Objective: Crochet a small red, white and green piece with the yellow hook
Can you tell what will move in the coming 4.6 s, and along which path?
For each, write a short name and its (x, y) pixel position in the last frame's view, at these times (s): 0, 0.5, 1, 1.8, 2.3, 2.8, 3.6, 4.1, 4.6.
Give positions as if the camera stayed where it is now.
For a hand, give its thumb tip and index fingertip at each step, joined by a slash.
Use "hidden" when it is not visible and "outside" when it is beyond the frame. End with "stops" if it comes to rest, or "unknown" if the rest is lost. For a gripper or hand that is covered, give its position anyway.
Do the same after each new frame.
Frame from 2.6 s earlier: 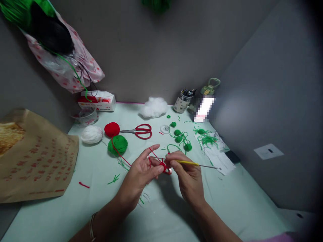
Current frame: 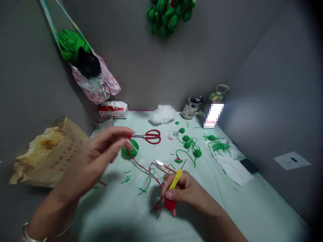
yellow crochet hook: (176, 180) (182, 165) (179, 168) (186, 161) (181, 161) (181, 161) (185, 161) (202, 179) (208, 204)
small red crochet piece: (170, 204) (178, 180) (174, 186) (176, 175) (174, 173) (175, 175) (178, 175) (176, 168) (182, 170)
left hand: (126, 140)/(133, 134) (121, 130)/(120, 122) (164, 143)/(172, 144) (161, 150)/(166, 151) (155, 149)/(157, 144) (168, 152)/(171, 145) (157, 141)/(157, 141) (180, 160)/(176, 147) (188, 171)/(184, 149)
right hand: (163, 198)/(161, 197) (172, 171)/(167, 171) (169, 177)/(164, 177) (173, 166)/(170, 157) (169, 164)/(166, 165) (169, 166)/(167, 168) (174, 166)/(170, 161) (182, 167)/(177, 163) (186, 177)/(186, 169)

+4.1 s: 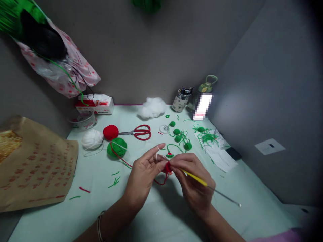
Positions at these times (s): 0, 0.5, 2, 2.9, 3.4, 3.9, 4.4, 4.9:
yellow crochet hook: (196, 178) (203, 207) (190, 195) (201, 158) (203, 155) (213, 166) (210, 175) (201, 160)
small red crochet piece: (167, 168) (174, 171) (166, 173) (171, 166) (170, 166) (168, 166) (167, 164) (168, 170)
left hand: (171, 159)/(167, 144) (181, 173)/(176, 147) (170, 158)/(169, 147) (173, 164)/(166, 143) (171, 162)/(168, 145) (170, 162)/(168, 146) (176, 165)/(168, 146) (166, 153)/(170, 147)
right hand: (174, 165)/(169, 163) (179, 176)/(179, 171) (174, 169)/(167, 162) (185, 156)/(180, 156) (190, 153)/(183, 158) (192, 163)/(183, 167) (185, 166)/(176, 167) (185, 160)/(179, 165)

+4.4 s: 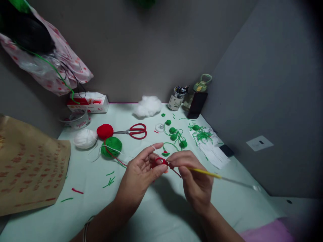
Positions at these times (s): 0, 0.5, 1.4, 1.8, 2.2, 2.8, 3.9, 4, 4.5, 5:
yellow crochet hook: (203, 172) (194, 158) (184, 166) (191, 165) (175, 151) (173, 148) (178, 159) (179, 156) (184, 157) (183, 164)
small red crochet piece: (161, 162) (163, 169) (160, 160) (161, 160) (158, 157) (156, 155) (165, 174) (168, 171) (168, 167) (161, 170)
left hand: (170, 163)/(162, 144) (160, 152)/(165, 146) (157, 158)/(165, 149) (160, 161)/(166, 150) (153, 152)/(158, 149) (151, 150)/(156, 148) (149, 153)/(155, 151) (146, 148)/(153, 149) (160, 153)/(168, 153) (150, 152)/(158, 148)
right hand: (179, 164)/(170, 165) (179, 158)/(173, 163) (165, 164)/(158, 168) (171, 162)/(164, 165) (177, 124)/(178, 116) (187, 107)/(188, 104) (165, 167)/(164, 169) (166, 162)/(165, 165) (169, 162)/(168, 164) (163, 168)/(162, 170)

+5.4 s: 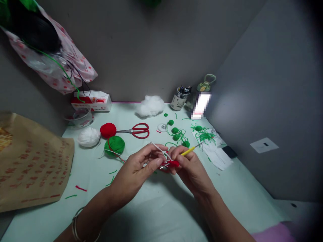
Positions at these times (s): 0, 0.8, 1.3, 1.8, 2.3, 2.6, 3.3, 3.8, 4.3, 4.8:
yellow crochet hook: (186, 153) (180, 150) (190, 153) (196, 185) (192, 195) (193, 195) (194, 204) (196, 205) (194, 201) (193, 196)
small red crochet piece: (174, 163) (168, 156) (169, 161) (165, 162) (166, 160) (165, 161) (168, 163) stops
left hand: (163, 156)/(168, 151) (167, 161)/(166, 150) (159, 158)/(162, 150) (163, 154)/(163, 149) (160, 154)/(158, 147) (158, 153)/(155, 150) (170, 160)/(165, 144) (168, 154)/(167, 143) (166, 156)/(166, 142) (169, 159)/(168, 145)
right hand: (176, 155)/(173, 161) (173, 149)/(171, 155) (175, 154)/(173, 157) (171, 167)/(164, 165) (170, 167)/(162, 163) (169, 170)/(164, 163) (171, 170)/(165, 167) (174, 175)/(166, 172) (176, 174)/(168, 166) (174, 169)/(164, 168)

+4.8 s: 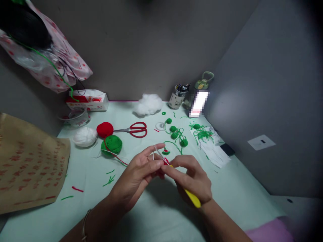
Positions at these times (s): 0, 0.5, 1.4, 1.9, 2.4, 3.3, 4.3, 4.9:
yellow crochet hook: (190, 195) (202, 160) (195, 154) (198, 154) (194, 155) (199, 152) (196, 165) (196, 159)
left hand: (166, 158)/(165, 144) (162, 156)/(159, 140) (163, 155)/(164, 143) (163, 156)/(165, 142) (168, 163)/(165, 144) (164, 159)/(162, 141) (166, 159)/(163, 140) (167, 160)/(164, 143)
right hand: (171, 168)/(160, 167) (183, 159)/(177, 159) (180, 154)/(174, 155) (181, 154)/(176, 154) (176, 156)/(171, 156) (184, 154)/(177, 158) (175, 160)/(169, 161) (179, 156)/(174, 157)

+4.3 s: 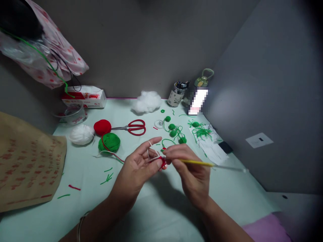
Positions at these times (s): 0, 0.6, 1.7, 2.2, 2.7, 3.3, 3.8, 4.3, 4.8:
yellow crochet hook: (196, 163) (196, 156) (200, 154) (198, 163) (199, 169) (197, 165) (195, 162) (193, 160) (192, 158)
small red crochet piece: (161, 162) (163, 164) (162, 163) (160, 175) (158, 174) (159, 170) (163, 185) (164, 186) (168, 190)
left hand: (164, 157)/(161, 138) (165, 157)/(163, 141) (154, 150)/(167, 144) (158, 152)/(165, 144) (158, 154)/(165, 145) (159, 160)/(163, 144) (143, 155)/(143, 152) (158, 179)/(159, 180) (166, 186)/(165, 186)
right hand: (174, 158)/(167, 159) (178, 153)/(173, 154) (182, 155)/(177, 157) (180, 169)/(172, 172) (176, 173)/(166, 177) (174, 170)/(164, 174) (179, 174)/(173, 180) (177, 172)/(172, 181) (181, 173)/(176, 179)

